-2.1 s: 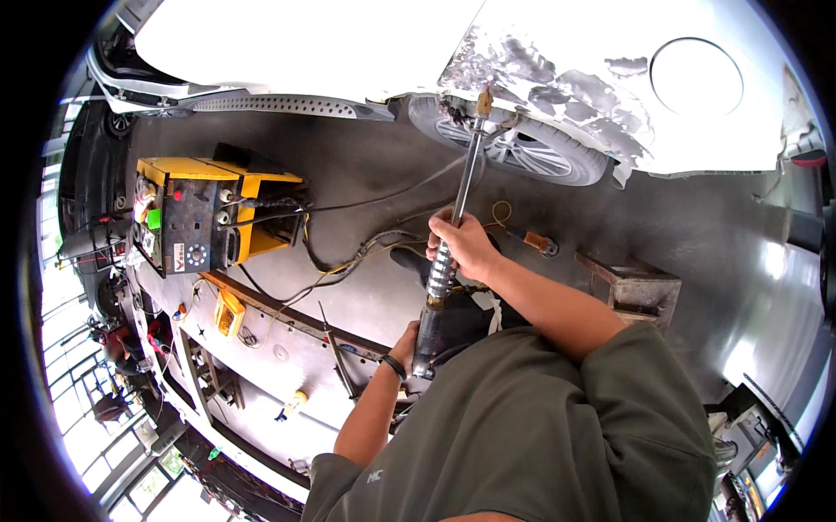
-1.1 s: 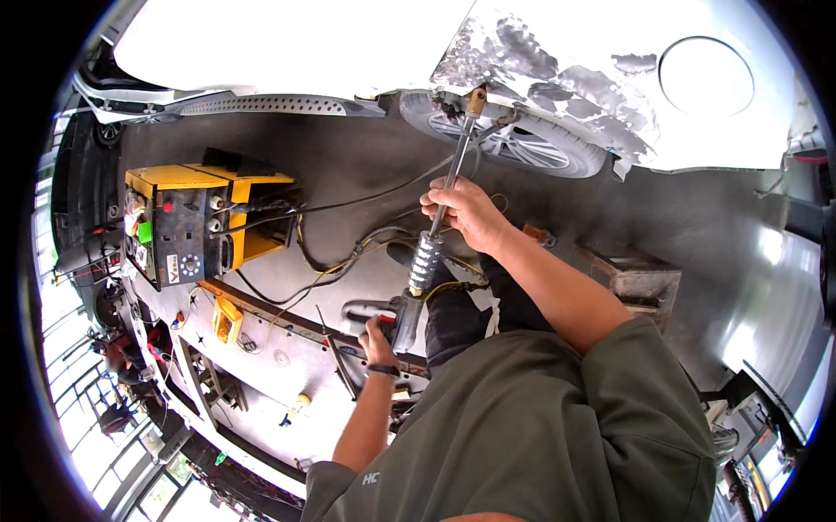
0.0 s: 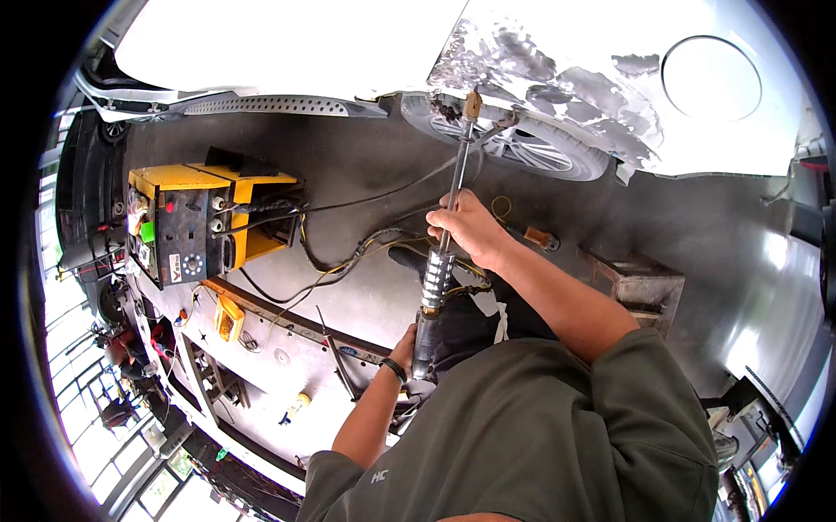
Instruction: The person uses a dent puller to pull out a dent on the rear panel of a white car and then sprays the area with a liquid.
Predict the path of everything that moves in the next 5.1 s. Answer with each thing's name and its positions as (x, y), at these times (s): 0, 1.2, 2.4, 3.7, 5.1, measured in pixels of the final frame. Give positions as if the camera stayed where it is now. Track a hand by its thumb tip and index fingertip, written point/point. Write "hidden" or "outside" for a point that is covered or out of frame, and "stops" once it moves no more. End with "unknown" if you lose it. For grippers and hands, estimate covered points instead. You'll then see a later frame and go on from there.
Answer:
slide hammer dent puller: (445, 235) (447, 261) (444, 277) (437, 255) (437, 249)
left hand: (419, 323)/(435, 334) (412, 343)/(428, 346) (397, 362)/(415, 367) (403, 342)/(425, 356) (406, 345)/(427, 358)
right hand: (430, 215)/(442, 207) (423, 262)/(427, 265) (418, 276)/(422, 282) (429, 190)/(430, 203) (427, 212)/(432, 225)

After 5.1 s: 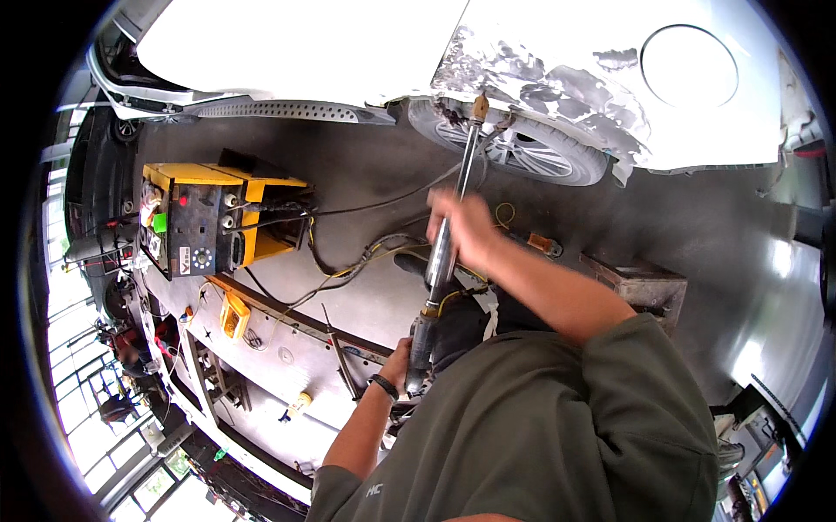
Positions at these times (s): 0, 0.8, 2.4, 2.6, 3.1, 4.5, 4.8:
right hand: (434, 203)/(438, 216) (431, 230)/(434, 234) (458, 142)/(461, 153) (451, 178)/(455, 190) (434, 239)/(439, 245) (433, 235)/(438, 242) (430, 228)/(433, 234)

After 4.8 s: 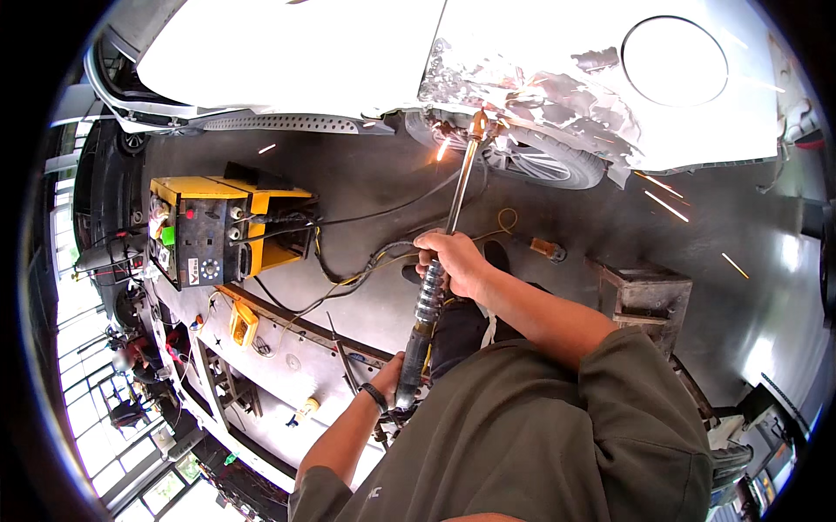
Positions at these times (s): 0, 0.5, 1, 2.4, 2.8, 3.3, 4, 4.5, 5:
slide hammer dent puller: (440, 258) (440, 259) (446, 261) (430, 273) (432, 258) (426, 259) (432, 260) stops
left hand: (407, 353)/(425, 362) (404, 355)/(425, 368) (406, 355)/(425, 366) (385, 368)/(409, 385) (392, 349)/(412, 369) (388, 353)/(411, 374) (388, 359)/(412, 377) (391, 362)/(413, 374) (395, 352)/(414, 367)
right hand: (417, 241)/(421, 246) (429, 217)/(430, 227) (423, 246)/(425, 253) (409, 262)/(411, 269) (413, 240)/(415, 244) (418, 214)/(420, 222) (440, 179)/(434, 191) (415, 248)/(416, 254) (419, 242)/(421, 248)

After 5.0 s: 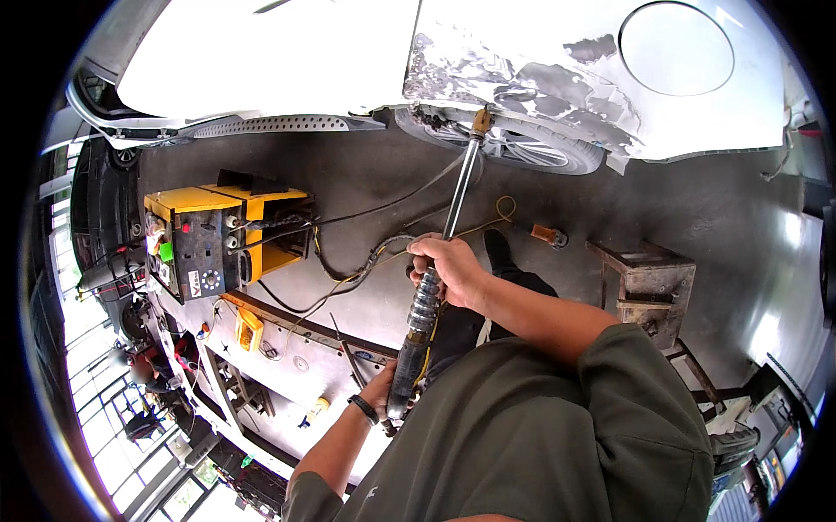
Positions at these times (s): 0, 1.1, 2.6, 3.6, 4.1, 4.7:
slide hammer dent puller: (435, 262) (440, 282) (432, 266) (432, 261) (432, 260) (436, 283)
left hand: (399, 354)/(419, 368) (404, 375)/(422, 384) (397, 360)/(421, 376) (398, 354)/(423, 370) (402, 357)/(422, 373) (403, 375)/(418, 386)
right hand: (414, 247)/(417, 253) (415, 277)/(418, 282) (414, 247)/(409, 246) (406, 247)/(410, 253) (411, 220)/(408, 223) (405, 281)/(405, 284)

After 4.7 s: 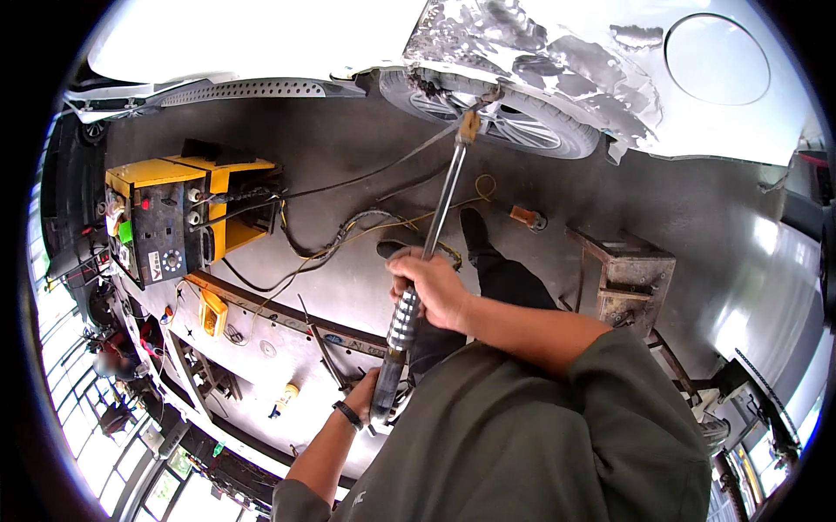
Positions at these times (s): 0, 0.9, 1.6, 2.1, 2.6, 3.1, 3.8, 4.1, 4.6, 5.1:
slide hammer dent puller: (423, 266) (421, 240) (429, 241) (429, 234) (440, 235) (442, 237) (439, 233) (442, 266) (437, 234) (436, 236)
left hand: (383, 365)/(399, 377) (380, 348)/(402, 360) (373, 349)/(392, 352) (370, 352)/(387, 355) (369, 358)/(387, 360) (381, 346)/(402, 349) (378, 351)/(405, 346) (372, 365)/(390, 362) (378, 345)/(398, 349) (375, 346)/(402, 348)
right hand: (394, 264)/(393, 268) (432, 136)/(418, 141) (403, 226)/(406, 233) (405, 225)/(405, 232) (418, 215)/(414, 223) (414, 230)/(416, 235) (435, 158)/(420, 161) (411, 267)/(407, 268) (411, 229)/(411, 232) (442, 143)/(435, 155)

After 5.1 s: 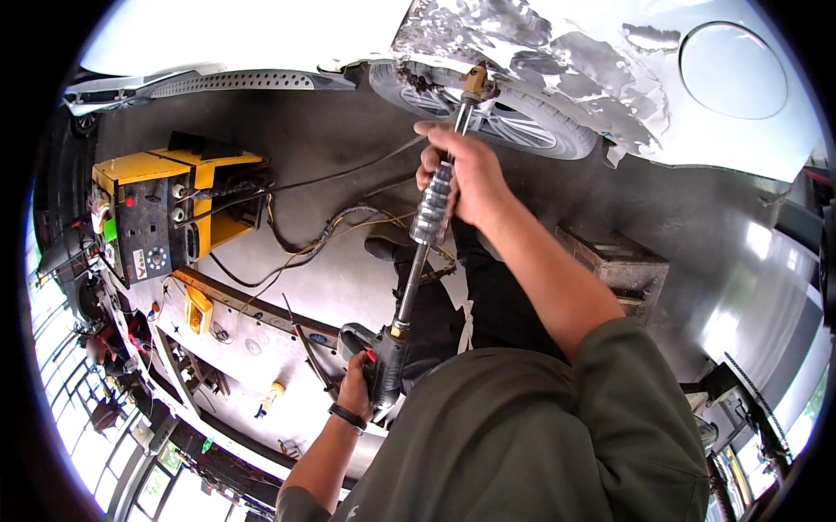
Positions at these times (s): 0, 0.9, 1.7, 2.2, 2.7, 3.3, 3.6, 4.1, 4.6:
slide hammer dent puller: (423, 240) (328, 303) (284, 400) (347, 439) (291, 408) (273, 228) (338, 183) (281, 224) (262, 244)
white spray bottle with blue nozzle: (272, 397) (272, 397) (272, 397) (270, 397) (258, 353) (510, 301) (524, 322) (439, 312) (419, 292)
left hand: (359, 351)/(387, 353) (356, 346)/(315, 324) (344, 392)/(339, 389) (359, 421)/(363, 423) (313, 400)/(314, 400) (304, 276)/(300, 274) (341, 254)/(336, 245) (286, 281)/(282, 272) (270, 297)/(267, 293)
right hand: (430, 142)/(422, 155) (289, 278)/(297, 305) (272, 411)/(280, 411) (266, 409)/(261, 403) (231, 371)/(225, 377) (565, 279)/(519, 238) (525, 352)/(567, 265) (419, 321)/(448, 273) (408, 282)/(418, 269)

